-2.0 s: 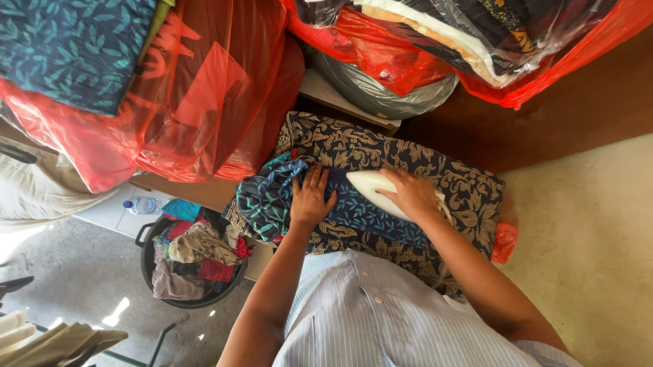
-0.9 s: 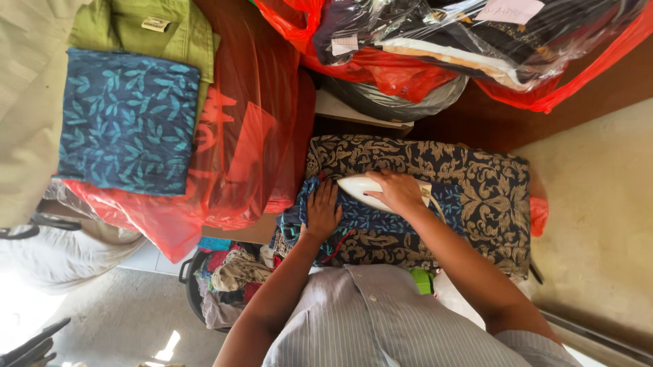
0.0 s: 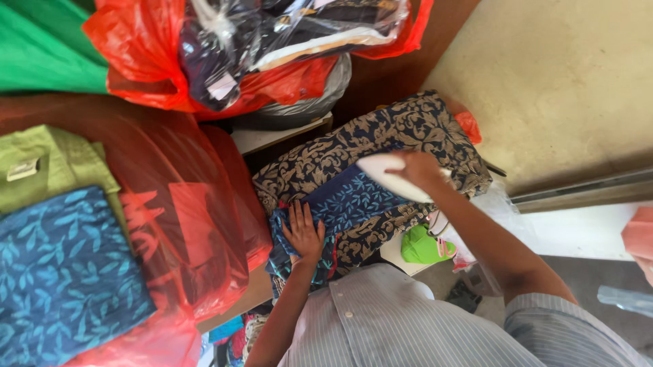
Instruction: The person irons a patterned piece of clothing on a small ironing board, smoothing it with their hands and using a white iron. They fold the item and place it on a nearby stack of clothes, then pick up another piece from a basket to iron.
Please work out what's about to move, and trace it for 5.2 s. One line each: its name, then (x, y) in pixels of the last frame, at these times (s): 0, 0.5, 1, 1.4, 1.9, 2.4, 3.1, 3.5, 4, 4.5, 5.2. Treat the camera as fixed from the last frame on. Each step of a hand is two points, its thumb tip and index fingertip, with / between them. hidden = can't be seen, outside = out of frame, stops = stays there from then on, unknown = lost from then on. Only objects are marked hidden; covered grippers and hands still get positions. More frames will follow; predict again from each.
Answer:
white clothes iron: (400, 176) (378, 205) (422, 180) (363, 213) (451, 161) (465, 130) (509, 122) stops
navy cloth with blue leaf print: (352, 198) (352, 198) (352, 198) (352, 198) (352, 198) (352, 198) (352, 198) (385, 182) (403, 179) (431, 192) (413, 185)
left hand: (319, 218)/(305, 203) (327, 228)/(315, 210) (331, 227)/(317, 208) (332, 227)/(313, 205) (330, 229)/(312, 206) (322, 233)/(302, 210) (391, 242)/(383, 224) (388, 231)/(378, 216) (389, 226)/(385, 215) (425, 219)/(420, 206) (326, 197)/(322, 194)
right hand: (384, 174)/(390, 152) (353, 205)/(360, 186) (400, 172)/(412, 155) (338, 216)/(345, 196) (428, 150)/(443, 135) (439, 127)/(449, 109) (430, 145)/(428, 131) (419, 140)/(420, 135) (471, 135)/(468, 131) (482, 141)/(489, 124) (439, 163)/(437, 161)

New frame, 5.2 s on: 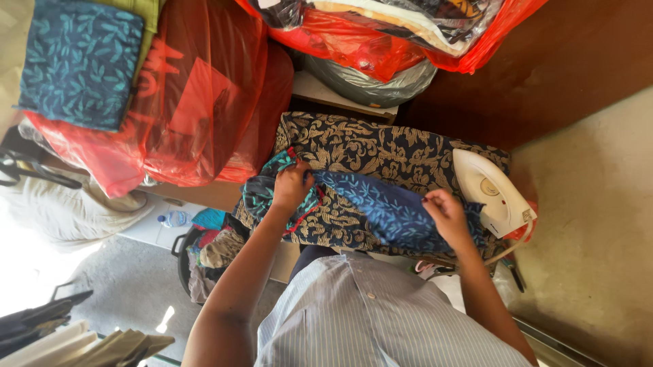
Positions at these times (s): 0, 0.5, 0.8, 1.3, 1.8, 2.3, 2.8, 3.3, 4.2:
white clothes iron: (492, 192) (492, 192) (492, 192) (492, 192) (492, 192) (492, 192) (492, 192) (492, 192) (462, 184)
navy cloth with blue leaf print: (393, 212) (369, 211) (356, 209) (352, 192) (356, 196) (350, 195) (346, 191) (343, 189) (369, 200)
left hand: (310, 175)/(308, 170) (281, 174)/(287, 169) (270, 161)/(274, 161) (329, 174)/(333, 163) (316, 181)/(324, 176) (310, 190)/(312, 186) (331, 191)/(332, 172) (318, 183)/(320, 159) (320, 193)/(312, 168)
right hand: (424, 204)/(424, 201) (439, 231)/(441, 216) (442, 249)/(442, 242) (365, 202)/(369, 190) (351, 229)/(360, 217) (365, 232)/(366, 230) (347, 204)/(357, 189) (372, 220)/(398, 198) (461, 183)/(476, 166)

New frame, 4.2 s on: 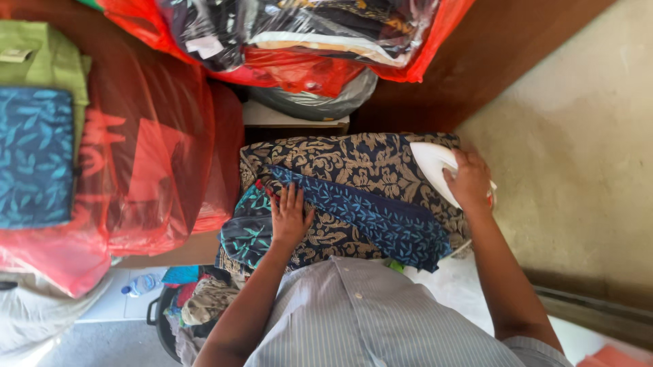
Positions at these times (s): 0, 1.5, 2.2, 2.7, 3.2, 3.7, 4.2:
white clothes iron: (449, 173) (321, 170) (371, 209) (420, 185) (469, 169) (478, 168) (478, 168)
navy cloth with blue leaf print: (369, 215) (369, 215) (369, 215) (369, 215) (369, 215) (374, 211) (391, 182)
left hand: (313, 211)/(299, 188) (320, 217)/(307, 201) (317, 215)/(305, 200) (315, 215)/(306, 199) (317, 214)/(308, 198) (330, 213)/(320, 201) (360, 162)/(361, 159)
right hand: (446, 172)/(455, 153) (316, 168)/(311, 153) (372, 212)/(364, 192) (418, 185)/(412, 164) (430, 176)/(434, 157) (393, 196)/(396, 193) (398, 126)/(397, 121)

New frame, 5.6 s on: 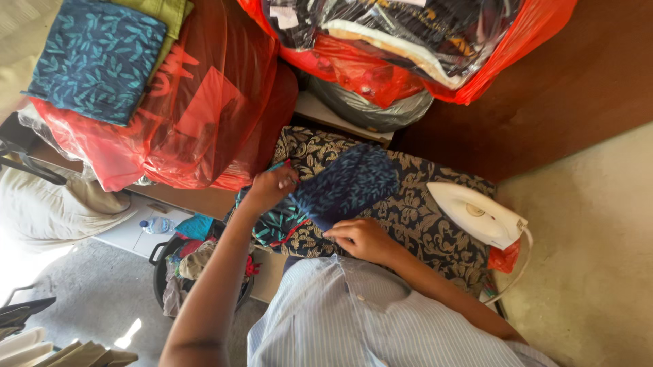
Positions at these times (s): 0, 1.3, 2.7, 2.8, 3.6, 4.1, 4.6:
white clothes iron: (476, 214) (476, 214) (476, 214) (476, 214) (476, 214) (479, 210) (424, 204)
navy cloth with blue leaf print: (347, 186) (331, 201) (329, 202) (329, 202) (360, 212) (353, 215) (353, 215)
left hand: (295, 189)/(297, 179) (312, 253)/(307, 250) (302, 238)/(288, 232) (306, 239)/(290, 228) (339, 227)/(333, 207) (339, 230)/(331, 204) (310, 229)/(298, 206)
right hand: (333, 239)/(325, 235) (367, 168)/(367, 168) (372, 168)/(380, 166) (372, 167)/(379, 165) (355, 223)/(352, 206) (442, 208)/(447, 192) (424, 210)/(434, 195)

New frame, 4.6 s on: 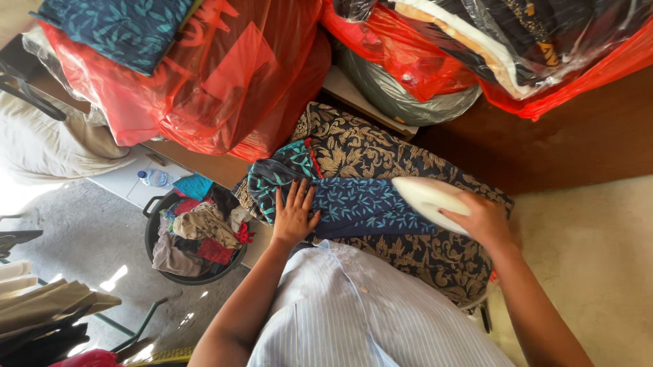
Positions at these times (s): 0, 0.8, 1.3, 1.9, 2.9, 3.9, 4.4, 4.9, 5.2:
white clothes iron: (445, 206) (371, 196) (435, 199) (390, 200) (473, 207) (486, 204) stops
navy cloth with blue leaf print: (365, 208) (365, 208) (365, 208) (365, 208) (365, 208) (391, 199) (379, 173) (373, 178) (372, 197)
left hand: (319, 211)/(311, 185) (314, 208)/(308, 181) (310, 206)/(308, 180) (309, 207)/(306, 181) (310, 207)/(307, 181) (345, 198)/(342, 192) (367, 137)/(372, 131) (344, 219)/(348, 217) (346, 214)/(344, 217)
right hand: (443, 212)/(456, 198) (366, 204)/(363, 185) (432, 205)/(437, 189) (386, 208)/(389, 193) (469, 200)/(483, 198) (337, 224)/(346, 188) (407, 141)/(404, 134) (387, 228)/(379, 221) (386, 227)/(383, 224)

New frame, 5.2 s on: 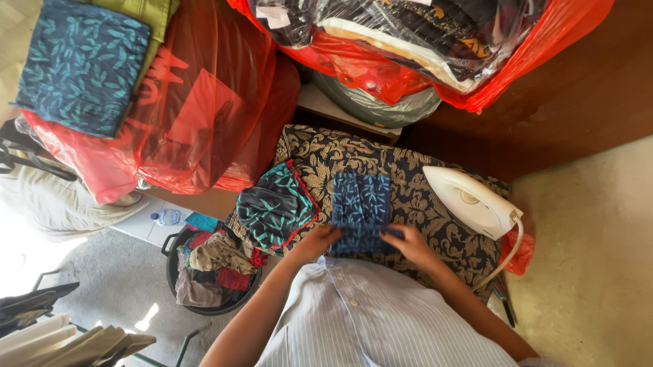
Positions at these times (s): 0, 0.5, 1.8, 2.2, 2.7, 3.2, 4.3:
white clothes iron: (471, 201) (471, 201) (368, 214) (361, 197) (428, 202) (452, 197) (452, 197)
left hand: (340, 233)/(339, 235) (344, 197)/(331, 175) (332, 236)/(319, 208) (331, 237)/(317, 209) (330, 235)/(320, 207) (346, 225)/(345, 204) (352, 220)/(348, 195)
right hand: (382, 238)/(380, 235) (376, 190)/(383, 170) (358, 217)/(355, 197) (350, 194)/(349, 179) (420, 194)/(430, 178) (386, 233)/(393, 232) (399, 226)/(400, 216)

